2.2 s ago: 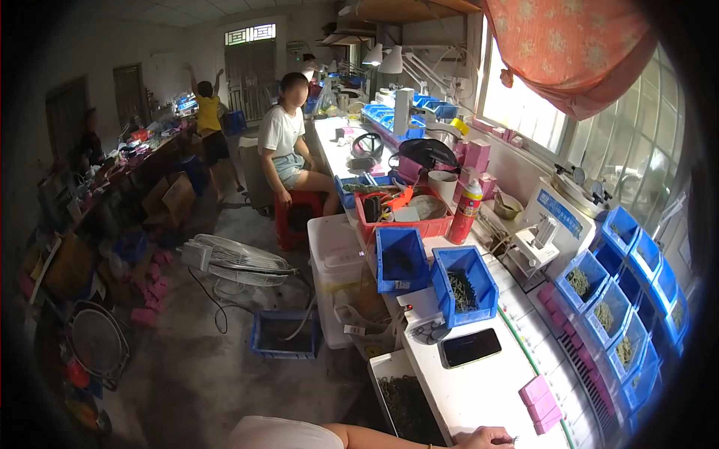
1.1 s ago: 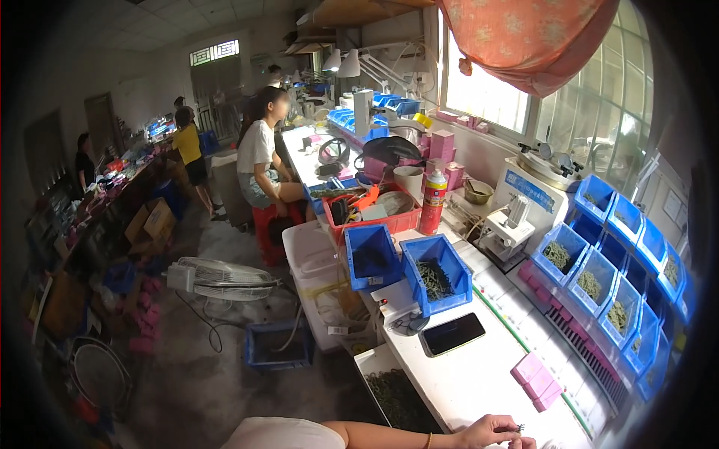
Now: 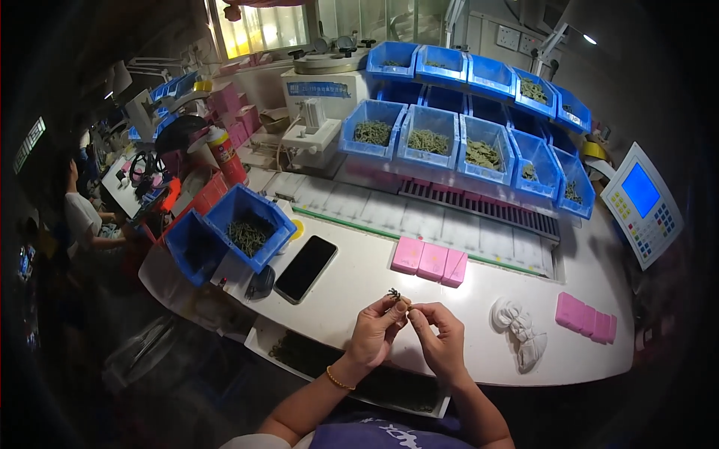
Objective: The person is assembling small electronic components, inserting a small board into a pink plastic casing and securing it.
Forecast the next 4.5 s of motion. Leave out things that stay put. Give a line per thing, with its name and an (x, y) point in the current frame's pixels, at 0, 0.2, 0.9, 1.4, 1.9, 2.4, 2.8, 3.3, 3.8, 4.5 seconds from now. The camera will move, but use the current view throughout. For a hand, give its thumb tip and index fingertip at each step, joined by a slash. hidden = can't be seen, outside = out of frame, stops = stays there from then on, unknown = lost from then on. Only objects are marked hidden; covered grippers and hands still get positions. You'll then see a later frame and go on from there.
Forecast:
small green branched wax piece: (398, 299) (398, 302) (391, 299) (415, 319) (469, 296) (517, 189) (500, 134) (506, 93) hidden hidden
left hand: (400, 305)/(404, 300) (401, 311)/(406, 307) (399, 307)/(401, 307) (420, 327)/(421, 329) (448, 347)/(452, 338) (400, 298)/(386, 267) (407, 303)/(395, 268) (404, 305)/(397, 269) (403, 306)/(398, 274) (400, 293)/(393, 264)
right hand: (413, 314)/(411, 311) (411, 316)/(410, 315) (410, 384)/(412, 382) (433, 345)/(439, 327) (478, 309)/(481, 302) (529, 198)/(529, 193) (510, 143)/(511, 139) (513, 100)/(515, 101) (495, 80)/(496, 77) outside

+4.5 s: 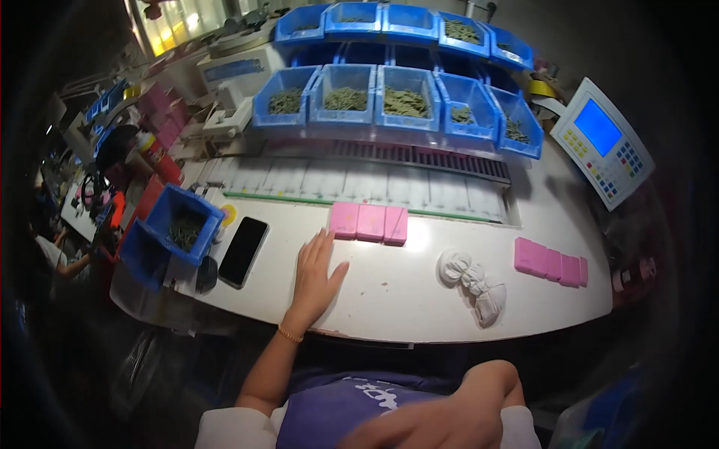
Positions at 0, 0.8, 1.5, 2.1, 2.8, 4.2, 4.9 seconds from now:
pink rubber mold block: (395, 224) (390, 318) (378, 301) (367, 295) (395, 305) (387, 313) (382, 311)
thin rubber band: (397, 224) (393, 318) (380, 295) (411, 272) stops
left hand: (342, 264)/(330, 236) (359, 335)/(362, 318) (381, 294)/(380, 292) (351, 286)/(363, 276) (402, 330)/(391, 287) (387, 326)/(385, 299) (388, 327)/(380, 299)
right hand: outside (392, 339)/(391, 281) (388, 313)/(391, 298) (417, 279)/(422, 267) (391, 307)/(373, 303) (393, 320)/(387, 297) (384, 306)/(377, 297)

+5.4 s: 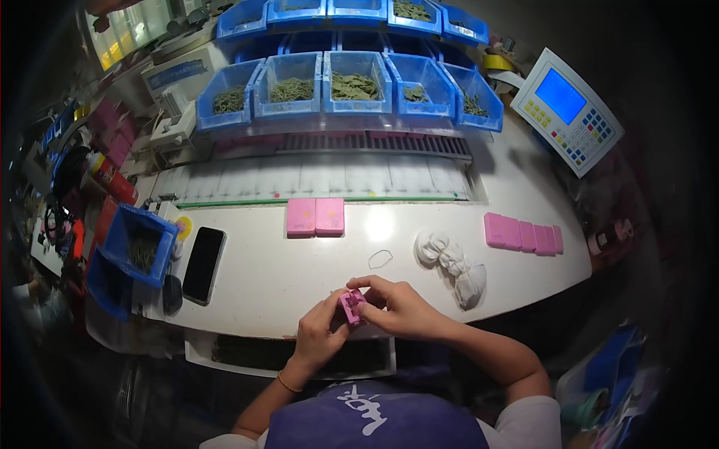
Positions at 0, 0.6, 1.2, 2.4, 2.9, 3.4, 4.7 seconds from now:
pink rubber mold block: (353, 306) (348, 304) (336, 312) (339, 301) (333, 309) (310, 300) (352, 305)
small green stemmed wax piece: hidden (351, 302) (335, 292) hidden (364, 271) (355, 268) (355, 268)
left hand: (358, 320)/(346, 289) (353, 320)/(340, 287) (310, 277)/(347, 288) (331, 288)/(342, 290) (310, 287)/(327, 284) (281, 269)/(315, 271) (349, 314)/(342, 304)
right hand: (362, 306)/(350, 284) (375, 303)/(368, 273) (373, 314)/(378, 271) (347, 287)/(343, 282) (392, 259)/(384, 246) (423, 285)/(401, 259) (359, 304)/(350, 297)

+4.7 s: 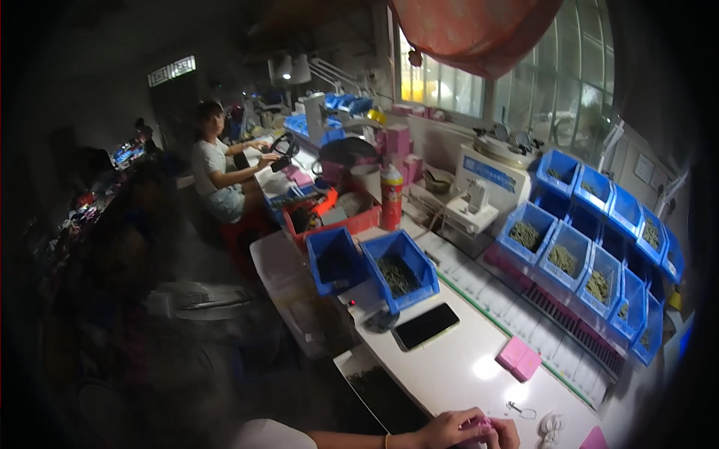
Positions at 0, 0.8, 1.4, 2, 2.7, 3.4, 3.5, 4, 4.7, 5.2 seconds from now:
pink rubber mold block: (477, 429) (480, 424) (480, 410) (476, 397) (469, 404) (463, 399) stops
thin rubber band: (528, 414) (528, 414) (528, 414) (528, 414) (532, 421) (507, 441) (504, 441) (487, 441) outside (472, 439)
left hand: (483, 431)/(481, 423) (481, 426)/(478, 414) (480, 416)/(483, 400) (475, 406)/(479, 389) (459, 418)/(472, 390) (497, 446)/(499, 440) (496, 443)/(494, 440) outside/(478, 447) outside (459, 406)/(462, 388)
right hand: (490, 431)/(487, 422) (488, 425)/(488, 418) (534, 427)/(541, 419) (540, 423)/(542, 425) (534, 430)/(537, 431) (507, 442)/(514, 439) (506, 443)/(513, 438) outside/(491, 448) outside (480, 448)/(491, 438)

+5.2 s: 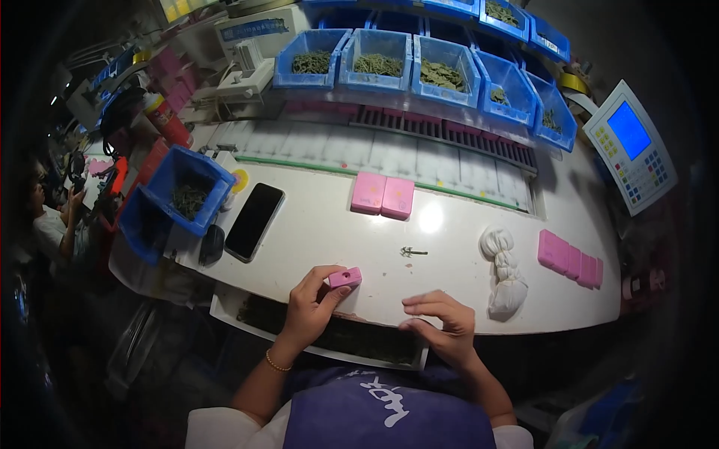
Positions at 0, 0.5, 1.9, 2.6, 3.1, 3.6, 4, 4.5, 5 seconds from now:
pink rubber mold block: (345, 278) (363, 297) (336, 270) (340, 271) (324, 248) (311, 139) (282, 137) stops
thin rubber band: (385, 324) (365, 296) (354, 271) (358, 269) (341, 242) (330, 179) (323, 133) hidden hidden
small green stemmed wax piece: (412, 251) (412, 251) (412, 251) (412, 251) (412, 251) (406, 257) (401, 271) (390, 283) hidden
left hand: (344, 289)/(333, 268) (360, 304)/(359, 289) (342, 284)/(332, 256) (345, 284)/(331, 252) (335, 255)/(319, 233) (326, 140)/(299, 126) (389, 289)/(393, 280) (394, 288)/(398, 282) (406, 290)/(414, 291)
right hand: (406, 325)/(408, 309) (378, 320)/(374, 295) outside outside (439, 331)/(433, 293) (419, 267)/(423, 258) (415, 278)/(421, 272) (408, 296)/(418, 283) (420, 298)/(424, 287)

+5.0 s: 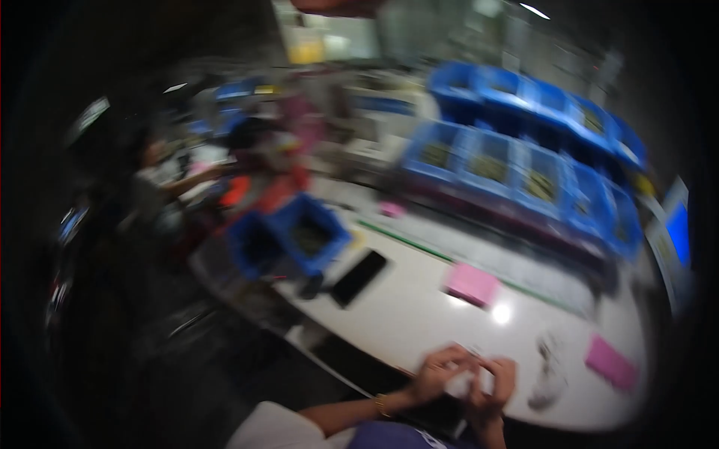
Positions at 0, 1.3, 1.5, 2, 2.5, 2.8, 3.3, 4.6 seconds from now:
pink mold block with yellow marks: (461, 281) (461, 281) (461, 281) (461, 281) (455, 275) (447, 298) (465, 333) (468, 324)
pink mold block with yellow marks: (483, 291) (483, 291) (483, 291) (483, 291) (476, 284) (468, 315) (482, 369) (487, 353)
small green stemmed wax piece: hidden hidden (454, 332) (457, 287) hidden hidden hidden hidden
knotted white cloth pouch: (547, 370) (547, 370) (547, 370) (548, 363) (548, 356) (541, 360) (637, 371) (570, 361)
row of pink mold blocks: (611, 364) (611, 364) (611, 364) (611, 364) (611, 364) (611, 364) (602, 366) (477, 286)
left hand: (465, 363)/(471, 366) (434, 346)/(441, 350) (452, 343)/(457, 352) (454, 290)/(453, 302) (472, 271)/(465, 257) (470, 333)/(474, 301) (554, 361)/(564, 331) (463, 349)/(469, 312)
right hand: (474, 372)/(481, 363) (455, 387)/(458, 378) (510, 379)/(513, 370) unknown

